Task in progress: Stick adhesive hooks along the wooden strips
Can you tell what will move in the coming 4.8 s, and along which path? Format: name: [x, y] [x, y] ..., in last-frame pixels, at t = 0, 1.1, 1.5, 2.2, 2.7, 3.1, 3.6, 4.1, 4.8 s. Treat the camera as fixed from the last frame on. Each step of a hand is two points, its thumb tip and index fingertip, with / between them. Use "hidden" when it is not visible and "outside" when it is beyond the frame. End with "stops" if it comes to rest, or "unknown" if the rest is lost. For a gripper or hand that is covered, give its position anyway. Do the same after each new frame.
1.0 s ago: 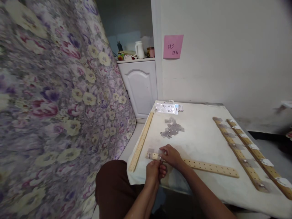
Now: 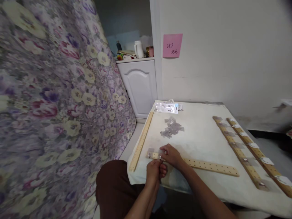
clear adhesive hook: hidden hidden hidden [171, 136] [173, 137] [174, 154] [173, 159] [174, 157] [181, 167]
left hand: [162, 160]/[162, 162] [163, 159]/[162, 161] [162, 163]/[162, 165] [162, 163]/[163, 167] [162, 163]/[163, 167] [170, 169]/[171, 172] [174, 163]/[174, 167] [173, 163]/[175, 166] [180, 178]/[182, 181]
right hand: [162, 155]/[161, 150] [160, 155]/[159, 146] [161, 154]/[160, 148] [173, 138]/[172, 138] [175, 139]/[174, 139] [180, 153]/[177, 153] [178, 154]/[175, 155] [176, 153]/[174, 153] [181, 165]/[181, 168]

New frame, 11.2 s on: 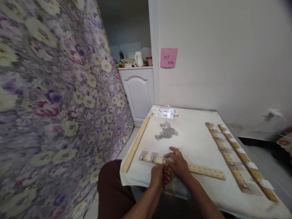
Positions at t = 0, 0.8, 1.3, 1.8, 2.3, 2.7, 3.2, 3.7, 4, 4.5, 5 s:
perforated wooden strip: [181, 166] [181, 166] [179, 167] [174, 163] [175, 161] stops
clear adhesive hook: [166, 161] [165, 160] [162, 155] stops
clear adhesive hook: hidden hidden hidden hidden hidden [167, 126] [170, 126] [188, 155] [189, 160] [187, 162] [184, 161]
left hand: [165, 164]/[168, 168] [164, 167]/[167, 169] [164, 170]/[167, 172] [165, 170]/[167, 172] [163, 152]/[165, 155] [165, 130]/[168, 130] [170, 130]/[171, 132] [186, 155]/[189, 158] [185, 163]/[186, 161] [185, 166]/[182, 170] [184, 165]/[181, 169]
right hand: [170, 162]/[166, 157] [172, 163]/[168, 156] [176, 170]/[175, 165] [172, 167]/[170, 163] [183, 161]/[181, 161] [186, 162]/[184, 163] [187, 160]/[185, 161] [195, 154]/[188, 154] [192, 158]/[189, 156] [188, 159]/[187, 156] [186, 164]/[185, 155]

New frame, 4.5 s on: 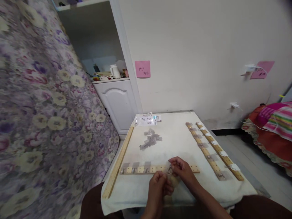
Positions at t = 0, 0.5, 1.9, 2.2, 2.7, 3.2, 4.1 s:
clear adhesive hook: [170, 169] [167, 169] [159, 169] stops
left hand: [168, 173]/[166, 179] [167, 173]/[165, 178] [159, 173]/[159, 177] stops
right hand: [171, 166]/[170, 162] [169, 171]/[169, 162] [163, 165]/[160, 163] [163, 166]/[161, 163] [164, 167]/[160, 163] [165, 169]/[161, 164] [164, 169]/[160, 167]

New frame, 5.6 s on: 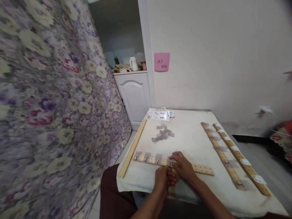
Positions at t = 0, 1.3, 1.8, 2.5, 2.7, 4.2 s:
clear adhesive hook: hidden hidden hidden [161, 133] [161, 133] [183, 157]
left hand: [168, 166]/[171, 170] [168, 167]/[171, 171] [172, 167]/[172, 174] [161, 135]/[162, 137] [160, 135]/[162, 136] [175, 154]/[176, 157]
right hand: [175, 164]/[170, 159] [181, 168]/[179, 164] [179, 167]/[177, 160] [182, 155]/[180, 153] [182, 154]/[180, 152] [182, 153]/[184, 155]

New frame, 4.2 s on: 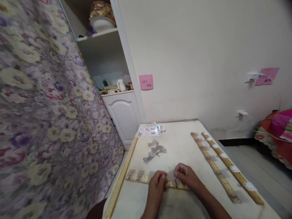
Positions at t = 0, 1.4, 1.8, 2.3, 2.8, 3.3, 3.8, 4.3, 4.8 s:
left hand: [167, 176]/[169, 179] [176, 189]/[176, 191] [176, 188]/[176, 190] [177, 189]/[178, 189] [177, 190]/[179, 190] [178, 191]/[179, 190] [177, 188]/[178, 189] [176, 188]/[178, 191] [165, 179]/[168, 185]
right hand: [175, 173]/[177, 175] [180, 176]/[178, 177] [181, 179]/[178, 176] [181, 185]/[178, 176] [182, 184]/[178, 176] [182, 185]/[179, 178] [182, 185]/[178, 176] [184, 182]/[179, 170] [184, 173]/[181, 170]

